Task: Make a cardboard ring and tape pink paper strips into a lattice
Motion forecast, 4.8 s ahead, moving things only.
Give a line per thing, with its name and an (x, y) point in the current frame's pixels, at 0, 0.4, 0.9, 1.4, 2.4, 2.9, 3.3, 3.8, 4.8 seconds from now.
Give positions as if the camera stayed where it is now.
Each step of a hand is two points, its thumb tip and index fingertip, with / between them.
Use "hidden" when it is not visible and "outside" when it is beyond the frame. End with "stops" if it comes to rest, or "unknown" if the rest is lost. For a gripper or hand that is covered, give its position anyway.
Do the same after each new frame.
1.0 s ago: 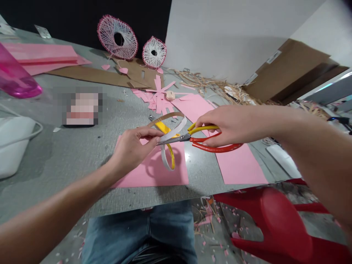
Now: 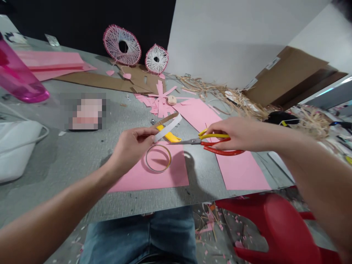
cardboard strip ring: (167, 127) (162, 122) (161, 123) (148, 116) (139, 115) (133, 117) (136, 113) (138, 113) (143, 104)
red and yellow scissors: (209, 142) (211, 145) (213, 146) stops
left hand: (155, 137)/(159, 133) (157, 137)/(158, 130) (155, 137)/(153, 135) (156, 139)/(154, 141) (156, 139)/(153, 148) (154, 138)/(156, 141) (152, 138)/(154, 145) (151, 137)/(152, 149) (151, 137)/(152, 140)
right hand: (211, 146)/(211, 142) (213, 150)/(210, 144) (191, 137)/(184, 130) (160, 136)/(159, 139) (159, 139)/(160, 144) (161, 134)/(162, 139) (157, 138)/(156, 138) (158, 139)/(159, 142) (157, 135)/(156, 137)

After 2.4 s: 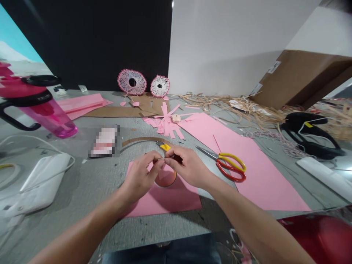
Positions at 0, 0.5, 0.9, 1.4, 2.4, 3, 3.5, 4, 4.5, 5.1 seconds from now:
cardboard strip ring: (146, 139) (141, 142) (144, 138) (145, 138) (149, 130) (137, 142) (130, 142) (133, 143) stops
left hand: (163, 160)/(161, 168) (161, 159)/(163, 162) (159, 160)/(162, 166) (158, 158)/(160, 170) (158, 158)/(159, 161) (160, 161)/(164, 160) stops
right hand: (165, 160)/(167, 164) (166, 155)/(168, 159) (164, 159)/(163, 159) (164, 160)/(166, 163) (163, 157)/(163, 158) (166, 156)/(163, 159) (168, 156)/(165, 159) (167, 158)/(160, 160) (167, 157)/(163, 160) (167, 156)/(165, 160)

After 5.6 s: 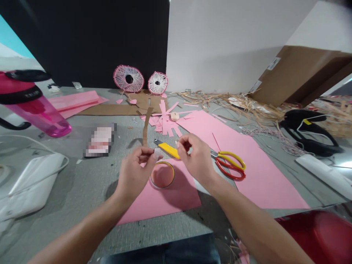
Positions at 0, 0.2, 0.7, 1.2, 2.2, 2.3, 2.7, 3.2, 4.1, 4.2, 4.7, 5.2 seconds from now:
cardboard strip ring: (146, 131) (144, 129) (146, 138) (148, 149) (162, 155) (163, 155) (164, 156) (164, 154) (163, 154) (162, 153) (158, 146) (154, 145)
left hand: (157, 154)/(156, 155) (153, 150)/(152, 153) (134, 141)/(134, 137) (104, 117)/(117, 123) (156, 156)/(156, 165) (158, 157)/(159, 164) (161, 158)/(164, 159) (163, 160)/(163, 166) (161, 162)/(162, 166) (162, 163)/(162, 166) (161, 165)/(161, 168) (161, 165)/(158, 174)
right hand: (180, 145)/(179, 149) (180, 148)/(172, 144) (168, 146)/(171, 147) (195, 134)/(191, 136) (172, 155)/(168, 157) (172, 155)/(168, 159) (169, 158)/(165, 161) (168, 159)/(166, 163) (168, 161)/(165, 166) (167, 162)/(166, 165) (164, 164)/(165, 168) (163, 165)/(164, 170)

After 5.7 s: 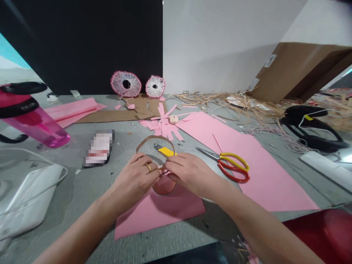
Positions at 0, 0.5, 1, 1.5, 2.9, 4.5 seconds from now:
cardboard strip ring: (155, 149) (166, 156) (160, 178) (157, 194) (160, 174) (133, 153)
double-sided tape roll: (164, 185) (164, 185) (164, 185) (164, 185) (164, 185) (160, 175)
left hand: (160, 173)/(158, 180) (163, 177)/(166, 179) (150, 157)/(151, 149) (152, 165)/(161, 162) (147, 150)/(148, 166) (127, 142)/(129, 142)
right hand: (168, 172)/(169, 174) (180, 146)/(178, 139) (171, 160)/(167, 154) (163, 171)/(157, 163) (172, 154)/(169, 149) (175, 182)/(170, 188)

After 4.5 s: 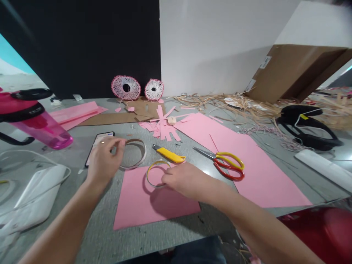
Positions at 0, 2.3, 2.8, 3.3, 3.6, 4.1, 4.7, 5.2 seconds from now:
double-sided tape roll: (158, 175) outside stops
rectangular pink paper sheet: (157, 197) (157, 197) (162, 220) (158, 221) (168, 195) (165, 212) (170, 196) (222, 135)
right hand: (172, 181)/(168, 186) (185, 225)/(177, 195) (193, 237)/(182, 227) (208, 207)/(208, 207) (205, 185)/(204, 191) (206, 192)/(200, 193) (206, 190)/(197, 184) (251, 144)/(248, 143)

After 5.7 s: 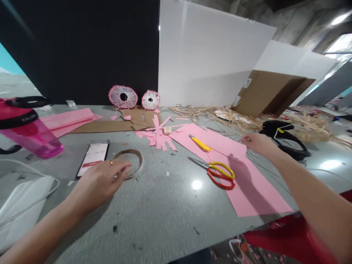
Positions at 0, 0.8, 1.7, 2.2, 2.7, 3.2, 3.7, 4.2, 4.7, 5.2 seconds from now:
cardboard strip ring: (129, 161) (129, 161) (129, 161) (129, 161) (131, 162) (133, 166) (133, 169) (133, 168) (129, 164) (125, 164)
long pink paper strip: hidden hidden (171, 183) (168, 186) (159, 212) (176, 203) (183, 200) (182, 195) (183, 190) (193, 179)
left hand: (127, 172)/(130, 167) (122, 172)/(121, 178) (109, 164)/(113, 163) (109, 163)/(113, 163) (131, 173)/(131, 177) (133, 173)/(134, 179) (138, 179)/(137, 185) (133, 178)/(135, 184) (132, 175)/(134, 176) (132, 176)/(128, 181)
right hand: (240, 139)/(239, 142) (144, 118)/(146, 116) (163, 151)/(168, 151) (158, 147)/(164, 150) (146, 172)/(148, 175) (142, 178)/(145, 182) (145, 177)/(143, 180) (147, 173)/(146, 176) (151, 168)/(150, 171) (162, 149)/(167, 152)

